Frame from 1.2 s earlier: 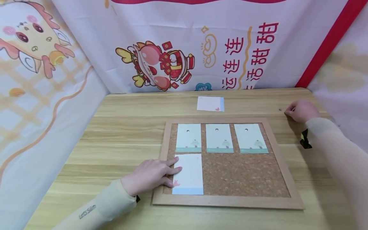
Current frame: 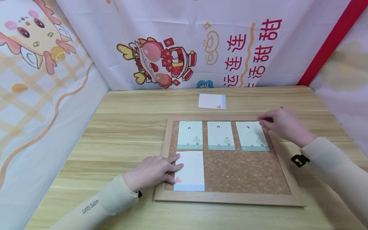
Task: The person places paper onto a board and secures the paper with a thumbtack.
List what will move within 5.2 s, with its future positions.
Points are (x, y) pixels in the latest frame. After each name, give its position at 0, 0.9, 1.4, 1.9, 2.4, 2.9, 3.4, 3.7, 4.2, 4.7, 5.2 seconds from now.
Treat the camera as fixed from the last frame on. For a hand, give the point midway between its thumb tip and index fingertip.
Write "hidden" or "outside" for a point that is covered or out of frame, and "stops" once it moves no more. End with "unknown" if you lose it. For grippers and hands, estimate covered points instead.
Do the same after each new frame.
metal thumbtack: (258, 120) (215, 157) (213, 175) (200, 155) (193, 144) (186, 156) hidden hidden hidden hidden hidden
right hand: (255, 122) (215, 160) (215, 184) (205, 150) (191, 146) (185, 155) (184, 155) (184, 155) (184, 156) (183, 155) (184, 153)

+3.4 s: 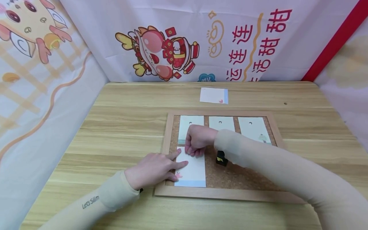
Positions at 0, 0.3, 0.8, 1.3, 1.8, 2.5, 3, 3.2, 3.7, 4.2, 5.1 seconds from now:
left hand: (181, 173) (181, 173) (181, 173) (181, 173) (181, 174) (181, 174) (181, 173) (181, 173) (182, 173) (182, 173) (188, 113)
right hand: (185, 151) (185, 151) (185, 152) (185, 151) (185, 149) (185, 151) (191, 143) (209, 126) (264, 110) (270, 123) (273, 128)

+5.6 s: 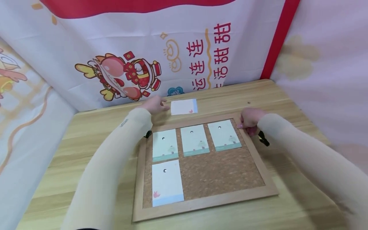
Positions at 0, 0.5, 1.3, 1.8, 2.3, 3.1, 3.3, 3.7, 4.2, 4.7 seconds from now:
white note paper with blue border: (184, 107) (185, 107) (185, 101) (177, 95) (180, 113) (193, 151) (194, 152) (198, 157) (210, 167) (220, 170)
left hand: (166, 106) (175, 106) (171, 99) (169, 87) (168, 108) (179, 142) (180, 143) (185, 146) (199, 153) (210, 159)

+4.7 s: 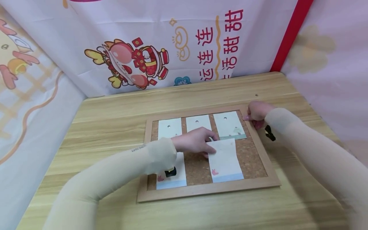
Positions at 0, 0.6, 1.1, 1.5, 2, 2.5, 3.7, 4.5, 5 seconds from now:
metal thumbtack: (256, 95) (256, 95) (256, 95) (256, 95) (256, 95) (256, 95) (256, 95) (254, 102) (251, 103)
white note paper with blue border: (224, 160) (237, 160) stops
left hand: (215, 149) (226, 149) (227, 148) (227, 148) (228, 146) (224, 168) (218, 177) (215, 179) (215, 180)
right hand: (244, 120) (244, 120) (244, 120) (244, 120) (245, 120) (244, 120) (257, 95) (254, 97) (247, 106)

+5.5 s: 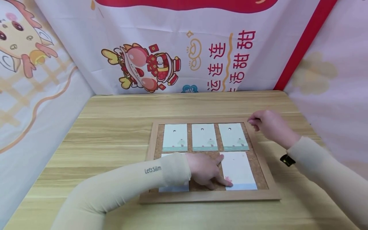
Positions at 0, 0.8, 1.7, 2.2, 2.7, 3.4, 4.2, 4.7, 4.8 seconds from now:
metal thumbtack: (248, 121) hidden hidden (241, 143) (234, 158) (232, 158) hidden hidden hidden
right hand: (247, 124) (227, 147) (230, 164) (238, 144) (233, 156) (231, 157) stops

